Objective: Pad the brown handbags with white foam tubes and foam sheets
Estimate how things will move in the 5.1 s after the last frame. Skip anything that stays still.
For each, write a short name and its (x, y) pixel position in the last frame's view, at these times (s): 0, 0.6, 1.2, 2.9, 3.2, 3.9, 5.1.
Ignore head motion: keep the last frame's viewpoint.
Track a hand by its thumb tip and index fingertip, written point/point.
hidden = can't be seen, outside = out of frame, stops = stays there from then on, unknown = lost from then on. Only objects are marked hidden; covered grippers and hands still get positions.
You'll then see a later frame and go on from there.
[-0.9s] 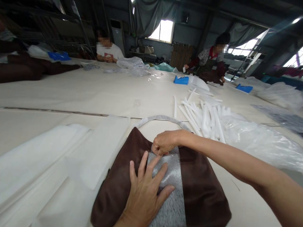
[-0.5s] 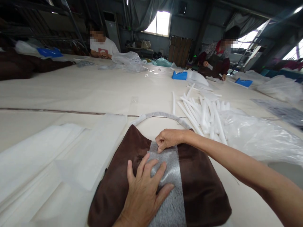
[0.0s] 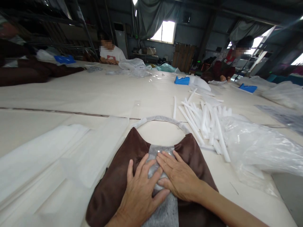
translucent white foam sheet: (98, 154) (98, 154) (98, 154) (98, 154) (98, 154) (98, 154) (93, 189)
left hand: (163, 186)/(163, 169) (137, 179)/(140, 162) (156, 178)/(158, 156) unknown
right hand: (160, 169)/(157, 152) (195, 157)/(191, 145) (198, 161)/(195, 166) unknown

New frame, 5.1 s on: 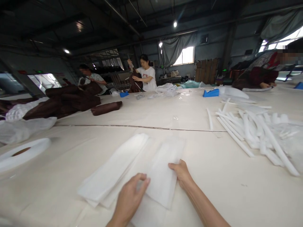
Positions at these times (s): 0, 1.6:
stack of long white foam strips: (115, 167) (108, 125)
translucent white foam sheet: (163, 172) (137, 179)
left hand: (144, 176)/(143, 178) (98, 147)/(94, 140)
right hand: (167, 165)/(168, 160) (144, 168)/(146, 161)

